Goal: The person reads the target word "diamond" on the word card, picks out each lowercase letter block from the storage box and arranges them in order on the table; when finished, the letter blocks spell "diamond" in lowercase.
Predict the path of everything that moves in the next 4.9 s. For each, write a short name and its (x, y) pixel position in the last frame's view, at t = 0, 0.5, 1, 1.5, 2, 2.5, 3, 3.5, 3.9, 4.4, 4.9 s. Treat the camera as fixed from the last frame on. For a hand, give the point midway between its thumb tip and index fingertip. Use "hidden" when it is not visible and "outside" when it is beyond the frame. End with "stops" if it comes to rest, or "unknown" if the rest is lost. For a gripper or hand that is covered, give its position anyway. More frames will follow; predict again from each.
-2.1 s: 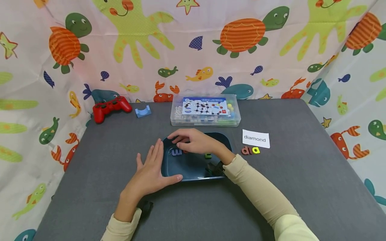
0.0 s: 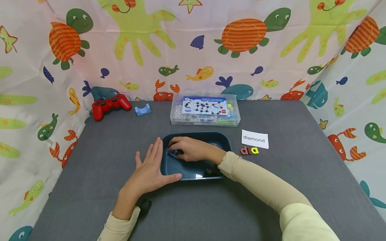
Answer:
purple letter m: (173, 153) (173, 153) (175, 152) (179, 151) (187, 143) (209, 137) (240, 137) (263, 144) (267, 149) stops
right hand: (174, 154) (174, 154) (175, 154) (178, 153) (188, 144) (210, 139) (241, 137) (264, 145) (268, 149) (265, 150) (265, 149)

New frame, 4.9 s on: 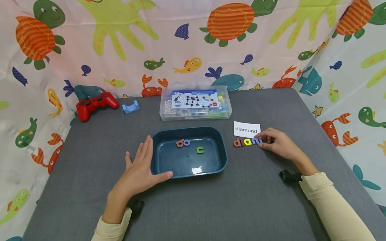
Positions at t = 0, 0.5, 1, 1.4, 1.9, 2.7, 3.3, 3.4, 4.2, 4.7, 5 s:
purple letter o: (187, 142) (187, 142) (187, 142) (187, 142) (187, 142) (187, 142) (183, 151) stops
right hand: (257, 141) (263, 136) (272, 111) (244, 102) (192, 119) (178, 143) (178, 151) stops

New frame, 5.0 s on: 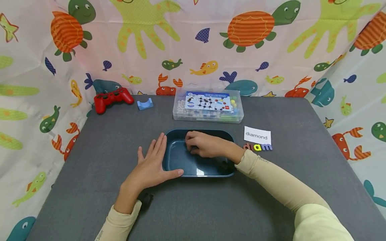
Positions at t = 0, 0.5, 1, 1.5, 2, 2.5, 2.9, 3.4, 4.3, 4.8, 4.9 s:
purple letter o: (194, 149) (204, 142) (215, 135) (235, 131) (257, 130) (276, 137) (285, 142) (281, 146) (277, 146) stops
right hand: (192, 152) (196, 143) (213, 138) (233, 133) (255, 131) (274, 138) (282, 143) (279, 147) (274, 146) (291, 121) (291, 113)

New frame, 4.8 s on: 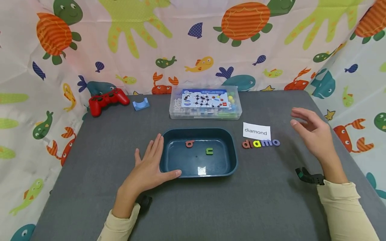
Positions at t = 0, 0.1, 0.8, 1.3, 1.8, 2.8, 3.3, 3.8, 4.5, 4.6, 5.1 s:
reddish-brown letter d: (189, 144) (189, 144) (189, 144) (189, 144) (188, 145) (186, 148) (185, 149) (184, 149) (192, 141) (193, 140) (200, 133)
right hand: (290, 116) (289, 109) (221, 112) (188, 135) (182, 145) (181, 148) (182, 150) (183, 152) (183, 146) (184, 144) (198, 133)

